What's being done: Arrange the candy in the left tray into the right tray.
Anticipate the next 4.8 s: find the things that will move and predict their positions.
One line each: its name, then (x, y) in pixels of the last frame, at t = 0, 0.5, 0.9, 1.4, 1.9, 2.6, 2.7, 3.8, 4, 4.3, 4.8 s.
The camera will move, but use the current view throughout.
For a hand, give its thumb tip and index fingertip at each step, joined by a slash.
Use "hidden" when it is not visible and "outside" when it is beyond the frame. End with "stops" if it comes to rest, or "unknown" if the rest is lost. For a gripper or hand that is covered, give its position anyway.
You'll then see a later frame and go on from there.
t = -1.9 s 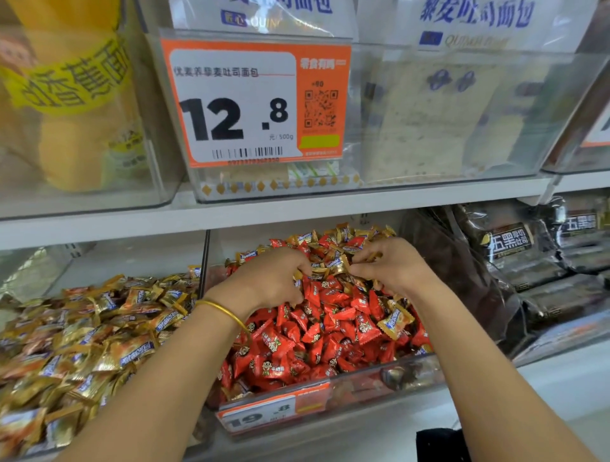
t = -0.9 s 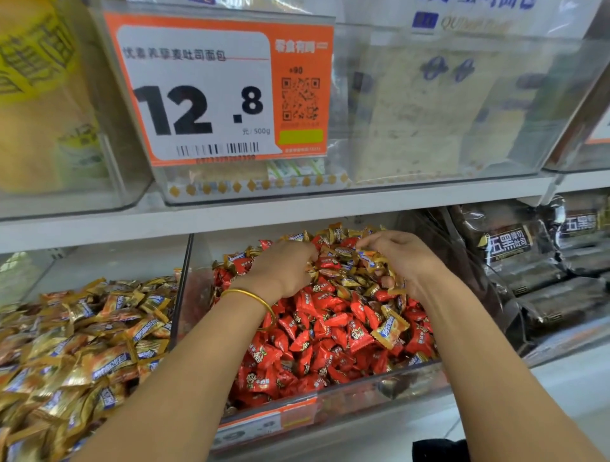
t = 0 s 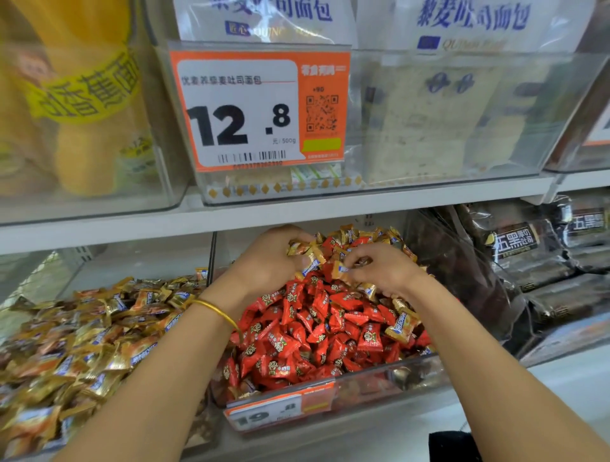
handful of gold-wrapped candies: (307, 255) (162, 282) hidden hidden hidden hidden hidden hidden hidden hidden hidden
handful of gold-wrapped candies: (356, 271) (231, 289) hidden hidden hidden hidden hidden hidden hidden hidden hidden
handful of gold-wrapped candies: hidden hidden hidden hidden hidden (329, 280) (328, 273) (343, 288) (344, 288) (339, 280) (278, 283)
handful of gold-wrapped candies: hidden hidden hidden hidden (365, 281) (373, 285) (371, 287) (396, 267) (410, 259) (407, 264) (335, 269)
left hand: (308, 253)/(317, 234) (173, 289)/(180, 267) (85, 270)/(104, 243) (310, 262)/(332, 255) (338, 303)/(325, 303) (331, 282)/(334, 282) (323, 274)/(336, 270) (346, 302)/(350, 278) (347, 294)/(353, 278) (344, 265)/(347, 262) (285, 270)/(289, 270)
right hand: (345, 273)/(342, 266) (194, 276)/(192, 268) (132, 268)/(145, 255) (380, 257)/(364, 256) (356, 294)/(353, 285) (350, 307)/(352, 266) (355, 309)/(350, 271) (390, 253)/(385, 244) (402, 245)/(399, 255) (398, 244)/(394, 255) (328, 244)/(323, 260)

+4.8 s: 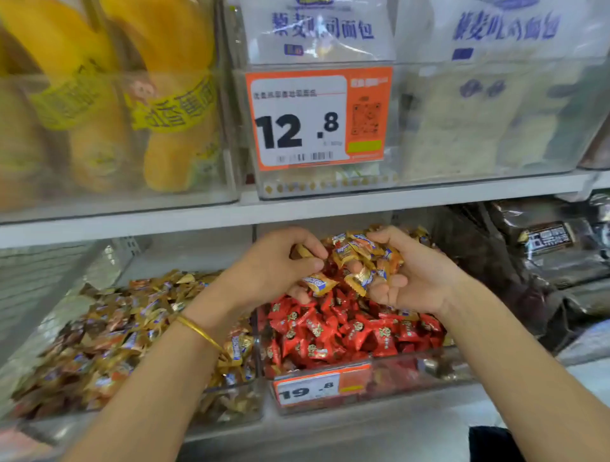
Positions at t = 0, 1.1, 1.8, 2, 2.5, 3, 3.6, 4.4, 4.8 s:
handful of gold-wrapped candies: hidden hidden hidden hidden hidden (367, 266) (361, 271) (354, 279) (365, 260)
handful of gold-wrapped candies: hidden hidden hidden (403, 293) (393, 283) (396, 268) (382, 295) (411, 272) (425, 259)
left hand: (319, 262)/(323, 261) (272, 244)/(287, 233) (394, 306)/(384, 280) (387, 304)/(383, 276) (358, 253)/(363, 247) (383, 277)/(376, 265) (366, 303)/(372, 294) (372, 298)/(363, 293) (369, 257)/(365, 259)
right hand: (361, 237)/(356, 253) (325, 258)/(306, 254) (390, 313)/(402, 299) (400, 308)/(387, 279) (385, 301)/(374, 268) (382, 285)/(373, 262) (374, 308)/(362, 284) (403, 260)/(401, 256) (416, 246)/(410, 246)

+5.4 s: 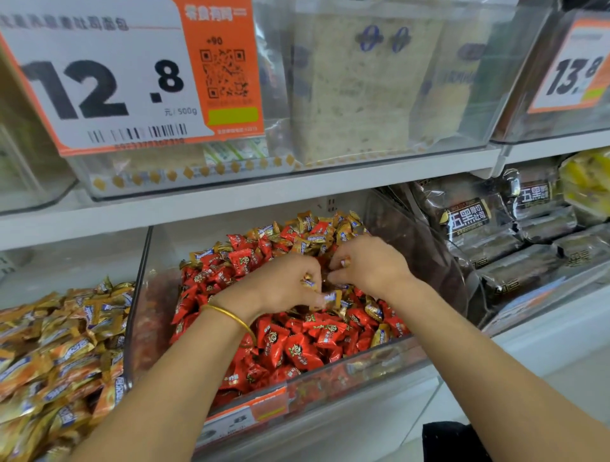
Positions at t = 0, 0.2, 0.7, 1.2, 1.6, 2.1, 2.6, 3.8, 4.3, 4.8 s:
handful of gold-wrapped candies: (311, 283) (287, 255) (310, 286) (297, 250) (279, 257) outside hidden hidden hidden hidden
handful of gold-wrapped candies: (343, 264) (338, 269) (359, 266) (350, 303) (343, 274) (50, 330) hidden hidden hidden hidden
handful of gold-wrapped candies: hidden hidden hidden hidden hidden hidden hidden hidden (276, 266) (256, 244)
left hand: (328, 298)/(321, 293) (312, 270)/(301, 270) (318, 301)/(324, 285) (314, 250)/(317, 244) (295, 260)/(302, 253) (16, 327)/(24, 304) (16, 304)/(59, 258) (304, 273)/(310, 247) (275, 271)/(288, 261) (256, 238)/(274, 219)
right hand: (331, 272)/(332, 268) (334, 277)/(342, 273) (351, 264)/(343, 267) (346, 307)/(340, 298) (336, 276)/(331, 267) (53, 321)/(25, 319) (132, 289)/(106, 271) (342, 248)/(307, 247) (339, 258)/(316, 244) (313, 296)/(302, 280)

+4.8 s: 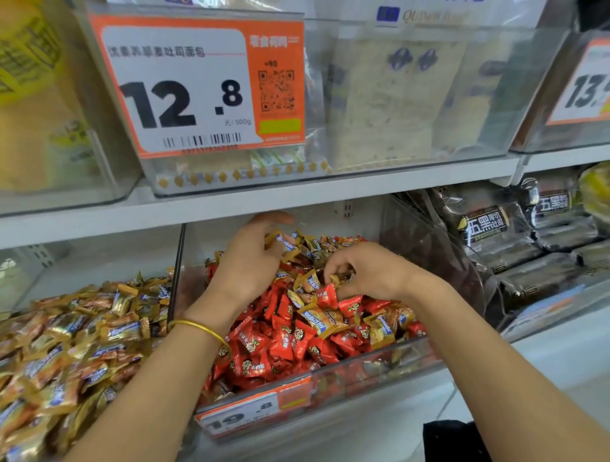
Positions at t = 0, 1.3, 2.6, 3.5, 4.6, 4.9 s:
handful of gold-wrapped candies: (281, 244) (302, 275) (303, 287) (281, 259) (303, 288) (303, 290)
handful of gold-wrapped candies: (343, 277) (351, 268) (379, 275) (338, 300) (338, 276) (361, 280)
left hand: (281, 239)/(298, 221) (315, 280)/(323, 278) (325, 315)/(330, 293) (281, 240)/(278, 241) (305, 296)/(307, 279) (302, 299)/(305, 287)
right hand: (333, 296)/(322, 280) (345, 257)/(332, 253) (346, 275)/(343, 273) (326, 330)/(320, 306) (321, 290)/(315, 273) (334, 253)/(331, 268)

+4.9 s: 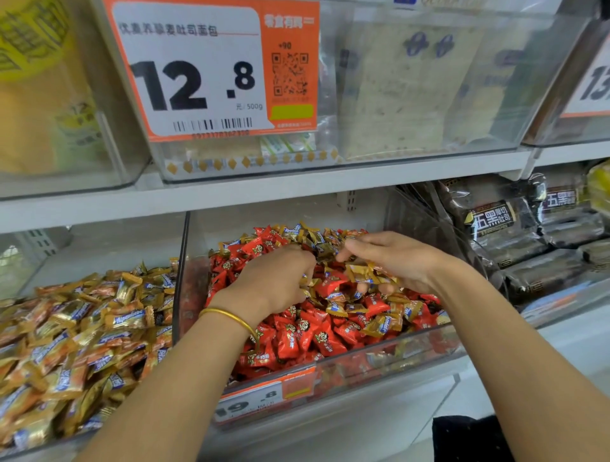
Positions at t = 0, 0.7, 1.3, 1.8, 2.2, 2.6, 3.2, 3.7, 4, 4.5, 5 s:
handful of gold-wrapped candies: (307, 282) (307, 281) (305, 264) (306, 269) (321, 292) (327, 304) (338, 304) (326, 287) (310, 274) (105, 311) hidden
handful of gold-wrapped candies: (365, 272) (359, 287) (346, 274) (346, 284) (351, 278) (378, 274) (386, 274) (368, 287) (370, 272) (230, 281) hidden
left hand: (306, 291)/(309, 279) (303, 280)/(314, 264) (310, 268)/(324, 245) (312, 269)/(323, 258) (327, 287)/(349, 275) (334, 304)/(348, 294) (342, 310)/(366, 288) (335, 281)/(356, 270) (325, 266)/(341, 249) (122, 310)/(161, 273) outside
right hand: (339, 245)/(335, 261) (340, 314)/(345, 296) (325, 291)/(327, 287) (336, 300)/(321, 277) (348, 286)/(337, 271) (364, 275)/(361, 267) (382, 281)/(371, 270) (355, 303)/(349, 285) (358, 277)/(354, 275) (208, 281)/(210, 271) (9, 250)/(71, 242)

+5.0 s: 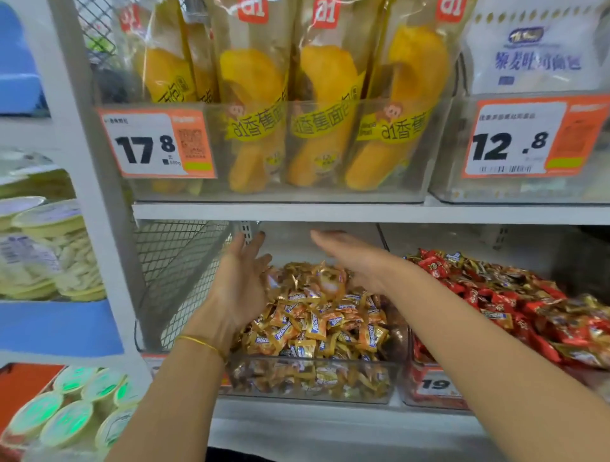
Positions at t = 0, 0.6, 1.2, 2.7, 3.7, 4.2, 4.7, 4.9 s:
handful of gold-wrapped candies: hidden hidden (505, 315) (530, 293) (551, 302) (561, 301) (568, 334) (572, 334)
handful of gold-wrapped candies: hidden hidden (565, 319) (605, 299) outside (604, 314) outside outside
left hand: (245, 229)/(269, 231) (492, 276)/(505, 262) (502, 305)/(504, 309) (522, 273)/(527, 276) (557, 288)/(563, 291) (563, 279)/(579, 289) (570, 336)/(595, 328) (573, 345)/(602, 330)
right hand: (306, 234)/(315, 236) (533, 270)/(515, 265) (557, 328)/(565, 322) (590, 273)/(590, 289) (592, 316)/(593, 317) (580, 329)/(590, 319) (607, 286)/(594, 280) (609, 282)/(603, 278)

